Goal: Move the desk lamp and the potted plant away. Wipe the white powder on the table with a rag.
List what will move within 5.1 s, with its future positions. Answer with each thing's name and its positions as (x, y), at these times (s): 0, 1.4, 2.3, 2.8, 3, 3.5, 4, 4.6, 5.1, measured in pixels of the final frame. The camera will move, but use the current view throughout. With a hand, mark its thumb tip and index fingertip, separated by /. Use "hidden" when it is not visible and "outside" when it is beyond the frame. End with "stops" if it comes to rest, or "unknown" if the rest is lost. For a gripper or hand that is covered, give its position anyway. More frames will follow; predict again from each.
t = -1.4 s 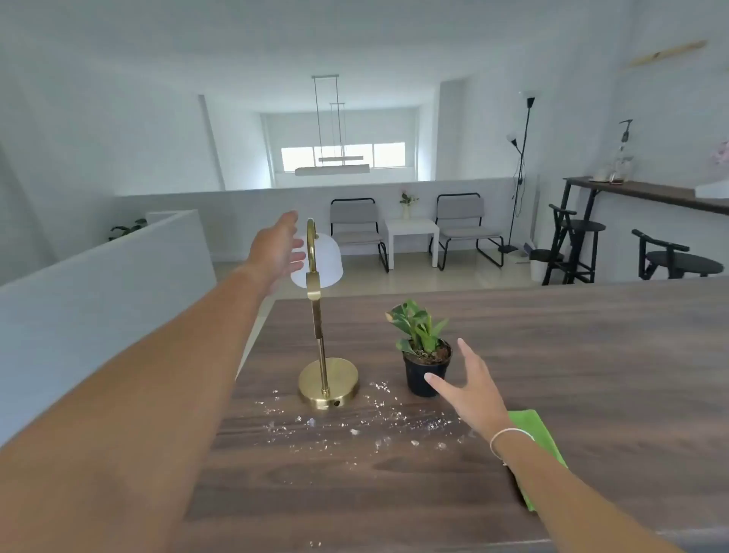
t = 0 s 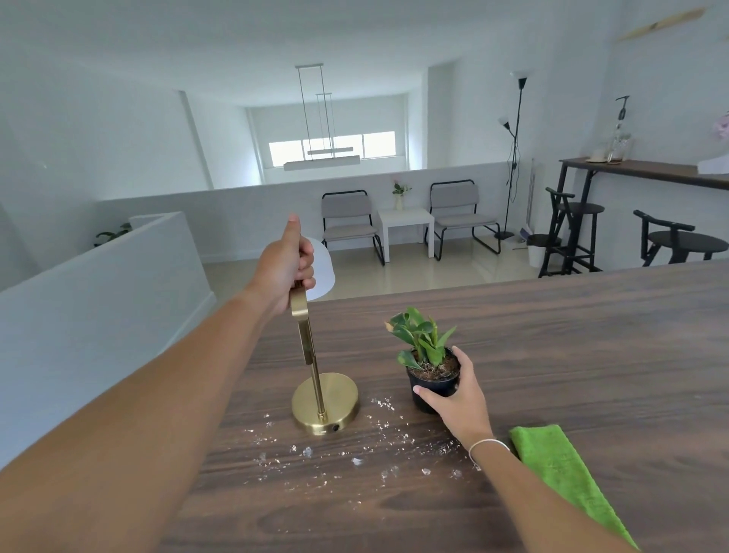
brass desk lamp with white shade: (308, 340) (304, 264) stops
green plant in black pot: (431, 361) (390, 295) stops
green rag: (567, 481) (567, 481) (567, 481) (567, 481) (567, 481) (567, 481) (567, 481) (470, 430) (491, 415)
left hand: (295, 213)/(308, 251) (296, 167)/(310, 193) (302, 186)/(314, 208) (286, 198)/(300, 211) (276, 217)/(285, 229) (286, 367)/(294, 385) (259, 545)/(246, 502) stops
right hand: (413, 392)/(446, 348) (377, 316)/(403, 286) (375, 312)/(400, 286) (387, 314)/(416, 283) (398, 327)/(425, 291) (435, 421)/(448, 375) (510, 508)/(525, 458) (444, 429)/(439, 401) (475, 415)/(466, 390)

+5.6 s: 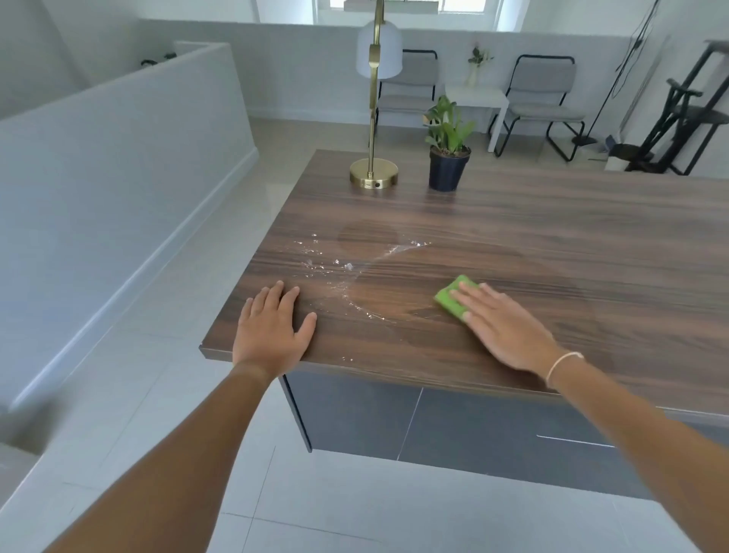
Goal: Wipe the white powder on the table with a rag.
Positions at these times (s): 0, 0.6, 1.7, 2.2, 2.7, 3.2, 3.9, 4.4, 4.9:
green rag: (474, 308) (495, 324) (529, 329) (495, 282) (468, 233) (441, 219) (383, 232) (400, 241) (408, 268)
left hand: (310, 313)/(293, 286) (310, 313)/(293, 285) (314, 315)/(298, 291) (314, 315)/(299, 290) (319, 312)/(299, 289) (321, 308)/(300, 286) (325, 306)/(307, 281) (298, 313)/(294, 290) (283, 308)/(292, 290)
right hand: (465, 312)/(451, 286) (484, 323)/(473, 297) (524, 335)/(507, 305) (483, 282)/(469, 260) (457, 232)/(449, 217) (432, 218)/(428, 204) (370, 231)/(359, 218) (383, 238)/(376, 222) (384, 261)/(381, 242)

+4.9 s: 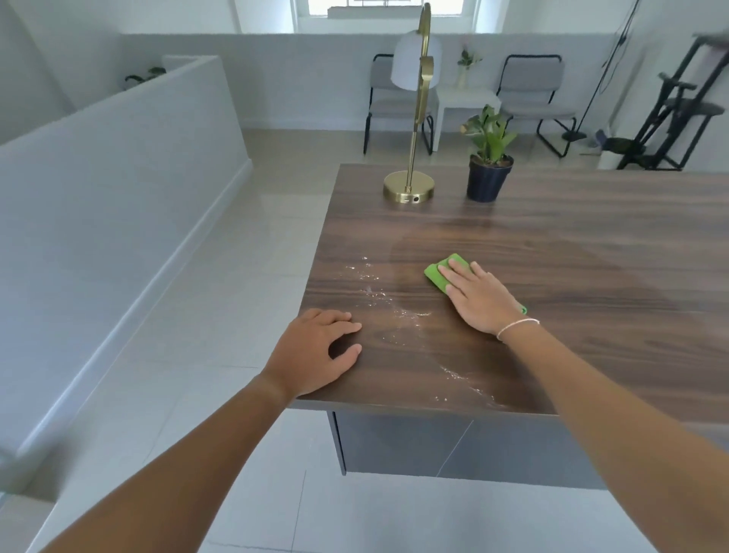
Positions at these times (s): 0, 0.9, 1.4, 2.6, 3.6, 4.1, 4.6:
green rag: (469, 288) (478, 325) (452, 294) (353, 345) (389, 347) (373, 305) (395, 325)
left hand: (357, 345)/(360, 323) (499, 339)/(492, 303) (474, 314)/(466, 279) (379, 366)/(364, 323) (424, 360)/(399, 322) (400, 317)/(381, 288) (419, 341)/(408, 304)
right hand: (448, 284)/(439, 263) (528, 292)/(525, 272) (512, 282)/(506, 262) stops

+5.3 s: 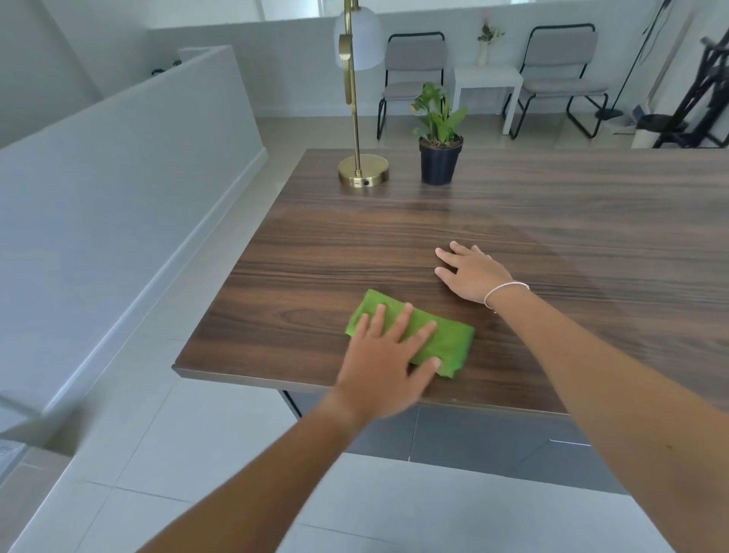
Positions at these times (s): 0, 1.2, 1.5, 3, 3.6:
green rag: (410, 332) (403, 326) (490, 280) (300, 215) (299, 209)
left hand: (436, 360)/(434, 318) (299, 279)/(299, 257) (316, 265)/(317, 244) (294, 254)/(296, 233) (293, 253)/(296, 233)
right hand: (437, 267)/(437, 248) (361, 329)/(348, 296) (455, 262)/(456, 239) (282, 214)/(273, 202) (281, 207)/(269, 199)

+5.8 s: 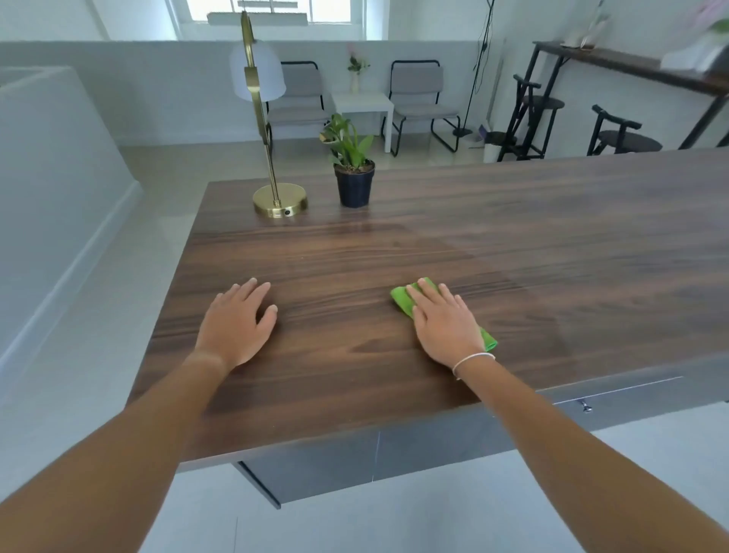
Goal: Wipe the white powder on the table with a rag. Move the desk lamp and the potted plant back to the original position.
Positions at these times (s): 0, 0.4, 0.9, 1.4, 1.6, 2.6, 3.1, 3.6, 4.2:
green rag: (440, 317) (379, 331) (530, 293) (483, 255) (414, 242) (539, 299) (559, 324) (554, 314) (554, 314)
left hand: (271, 307)/(266, 283) (293, 314)/(288, 291) (345, 290)/(338, 268) (321, 278)/(311, 257) (321, 277)/(311, 256) (315, 295)/(305, 276) (285, 341)/(271, 316) (274, 345)/(259, 320) (258, 255)/(241, 237)
right hand: (417, 306)/(410, 282) (355, 330)/(346, 303) (511, 275)/(512, 257) (466, 236)/(465, 222) (399, 227)/(400, 210) (522, 280)/(519, 263) (540, 311)/(538, 289) (489, 283)/(494, 260) (393, 238)/(403, 211)

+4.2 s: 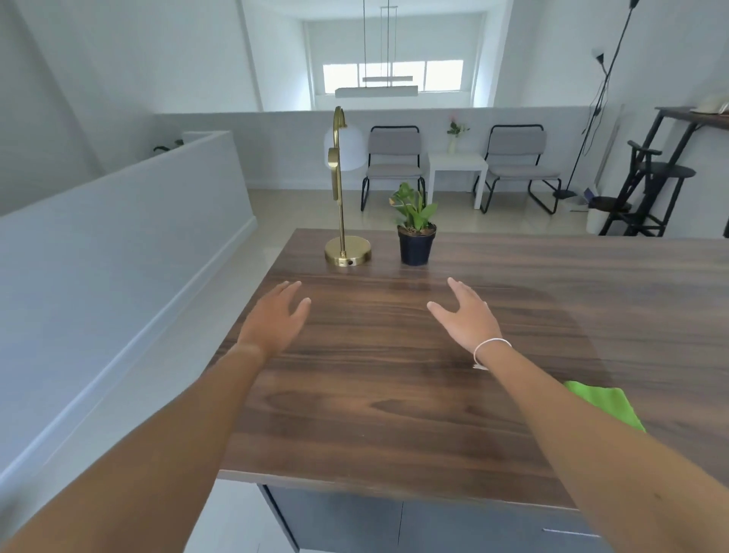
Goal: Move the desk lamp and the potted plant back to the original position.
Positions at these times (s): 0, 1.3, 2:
green plant in black pot: (416, 227) (414, 227) (435, 230)
left hand: (306, 300)/(298, 281) (339, 102)/(359, 114) (338, 90)/(357, 107)
right hand: (431, 302)/(449, 278) (398, 236)/(431, 216) (416, 239)/(452, 219)

